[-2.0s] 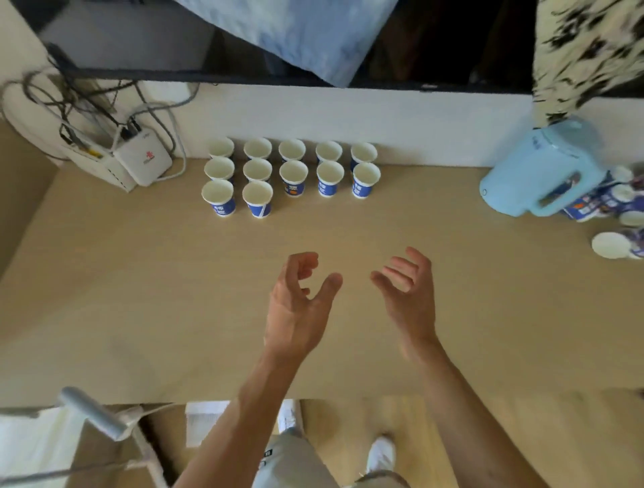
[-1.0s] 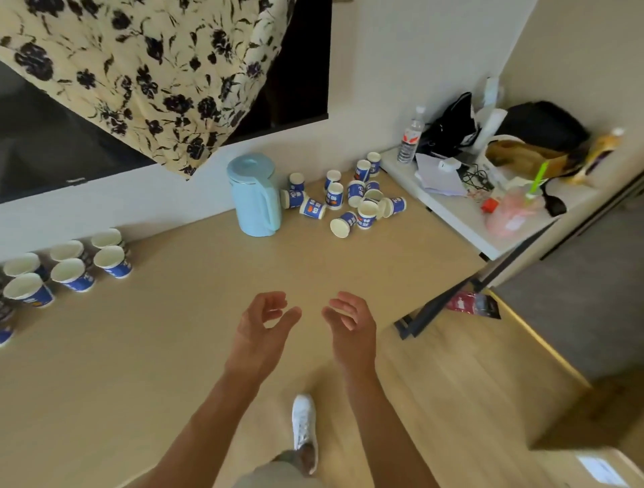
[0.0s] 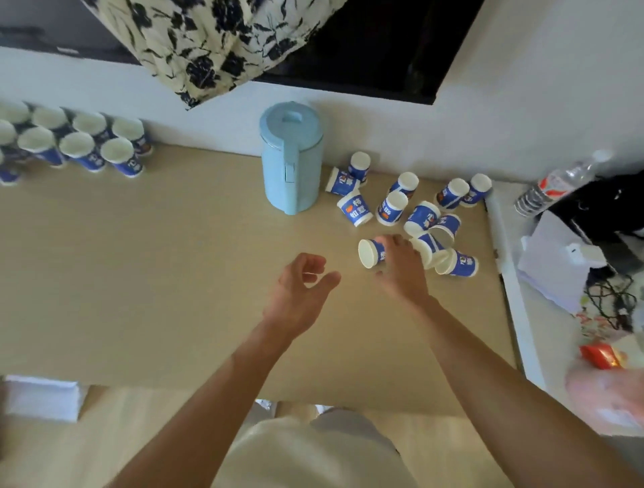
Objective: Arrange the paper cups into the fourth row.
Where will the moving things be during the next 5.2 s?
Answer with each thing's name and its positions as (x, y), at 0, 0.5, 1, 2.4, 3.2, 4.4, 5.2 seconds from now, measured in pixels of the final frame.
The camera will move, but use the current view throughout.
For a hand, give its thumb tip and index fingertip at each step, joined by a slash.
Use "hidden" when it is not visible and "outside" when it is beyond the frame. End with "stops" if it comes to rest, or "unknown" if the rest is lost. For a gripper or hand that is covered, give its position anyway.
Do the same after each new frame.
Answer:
blue and white paper cup: (373, 253) (370, 255) (356, 262) (331, 292) (60, 365) outside outside
blue and white paper cup: (421, 253) (421, 253) (421, 253) (396, 248) (189, 308) outside (25, 174)
left hand: (335, 271)/(325, 265) (340, 281)/(329, 276) (358, 294)/(330, 270) (359, 307)/(332, 286) (78, 393)/(24, 368) outside outside
right hand: (380, 270)/(378, 242) (383, 264)/(369, 242) (358, 266)/(358, 248) (385, 260)/(404, 236) (165, 334)/(186, 286) outside (20, 186)/(42, 169)

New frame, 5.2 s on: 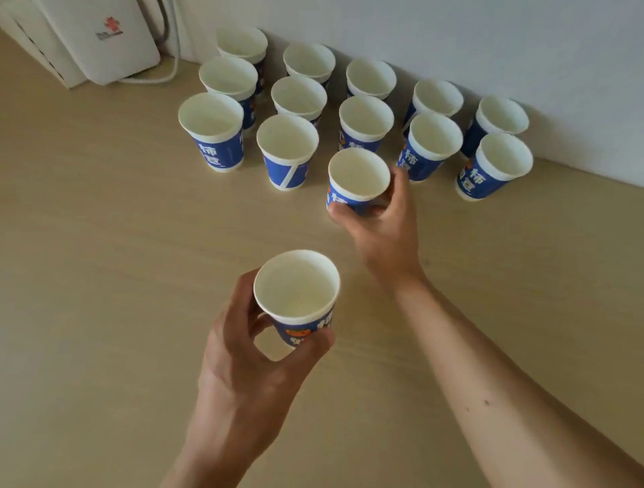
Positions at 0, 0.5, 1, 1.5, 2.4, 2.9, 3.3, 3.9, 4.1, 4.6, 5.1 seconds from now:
blue and white paper cup: (298, 299) (303, 288) (346, 269) (439, 225) (427, 191) stops
left hand: (330, 342)/(300, 279) (332, 340)/(310, 274) (363, 322)/(344, 253) (403, 316)/(365, 234) (382, 349)/(348, 274) outside/(535, 483) unknown
right hand: (333, 203)/(367, 175) (333, 197)/(369, 163) (369, 324)/(380, 243) (408, 253)/(445, 210) (404, 227)/(449, 189) (627, 385)/outside unknown

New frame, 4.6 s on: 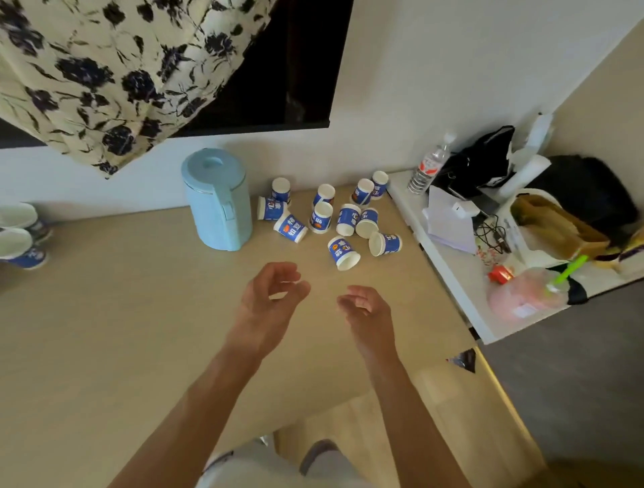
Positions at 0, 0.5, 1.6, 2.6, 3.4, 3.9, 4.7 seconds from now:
blue and white paper cup: (343, 254) (330, 257) (347, 262) (321, 278) outside outside outside
blue and white paper cup: (385, 244) (385, 244) (385, 244) (356, 259) (201, 368) (38, 420) (17, 300)
left hand: (305, 283)/(299, 270) (315, 273)/(308, 264) (372, 272)/(352, 247) (348, 278)/(328, 265) outside outside outside
right hand: (338, 301)/(345, 294) (329, 253)/(357, 242) (372, 247)/(353, 229) (353, 265)/(358, 245) (197, 427)/(185, 360) outside/(2, 418) outside

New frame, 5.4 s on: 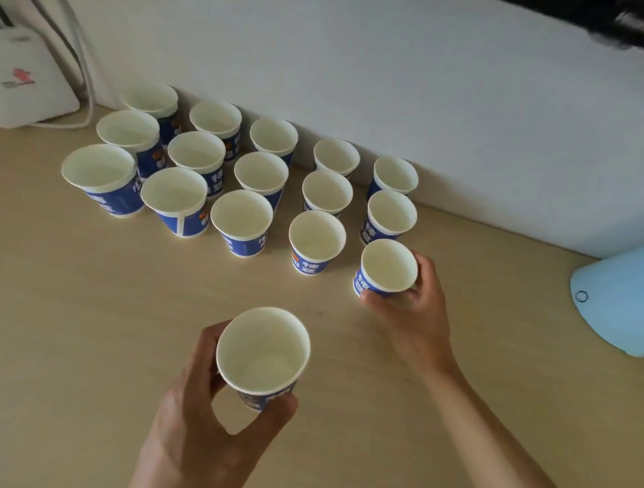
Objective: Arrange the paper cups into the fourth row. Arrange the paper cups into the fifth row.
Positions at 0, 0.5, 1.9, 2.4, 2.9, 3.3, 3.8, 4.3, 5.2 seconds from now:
blue and white paper cup: (263, 357) (245, 360) (74, 232) (76, 221) (72, 226) stops
left hand: (290, 420)/(268, 332) (274, 427)/(255, 333) (110, 258)/(66, 221) (113, 245)/(67, 211) (72, 335)/outside outside unknown
right hand: (363, 293)/(393, 255) (359, 288)/(387, 249) (131, 314)/(146, 282) (144, 307)/(151, 279) (171, 328)/(191, 298) outside unknown

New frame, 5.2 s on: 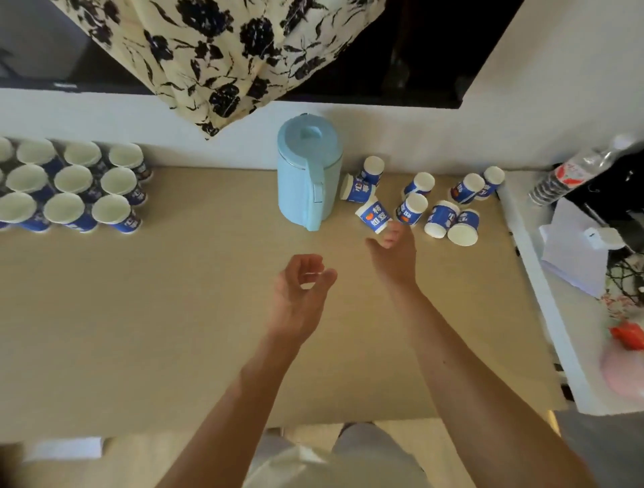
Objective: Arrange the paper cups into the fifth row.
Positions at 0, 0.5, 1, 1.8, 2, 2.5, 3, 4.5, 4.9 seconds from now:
blue and white paper cup: (373, 214) (369, 210) (366, 228) (341, 271) (322, 284) (194, 421) outside outside outside
blue and white paper cup: (356, 189) (356, 189) (356, 189) (345, 204) (346, 225) (278, 325) (131, 456) outside outside
left hand: (329, 270)/(322, 262) (342, 265)/(334, 261) (379, 240)/(345, 242) (362, 272)/(342, 261) (342, 287)/(325, 273) (240, 399)/(185, 399) outside outside outside
right hand: (367, 240)/(386, 228) (361, 220)/(379, 198) (365, 236)/(373, 198) (347, 218)/(348, 195) (347, 240)/(351, 217) (270, 352)/(279, 307) outside/(132, 431) outside outside

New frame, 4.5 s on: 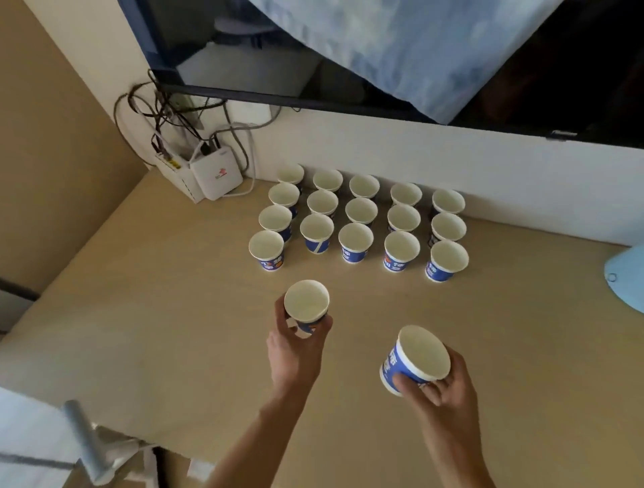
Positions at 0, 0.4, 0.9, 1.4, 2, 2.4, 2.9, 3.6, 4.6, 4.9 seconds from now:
blue and white paper cup: (307, 306) (307, 275) (309, 266) (310, 263) (310, 263) (310, 263) (310, 263) (310, 263) hidden hidden
blue and white paper cup: (414, 360) (375, 336) (355, 315) (361, 321) (350, 277) (349, 273) (350, 275) (350, 275) hidden hidden
left hand: (330, 315)/(303, 294) (325, 283)/(306, 271) (324, 274)/(305, 256) (324, 274)/(304, 254) (320, 344)/(297, 310) (319, 342)/(299, 311) (319, 353)/(298, 324) outside/(541, 478) outside outside
right hand: (385, 381)/(419, 345) (358, 362)/(385, 324) (346, 334)/(367, 300) (352, 343)/(372, 306) (338, 289)/(360, 266) (336, 286)/(358, 261) (366, 330)/(392, 307) outside outside outside

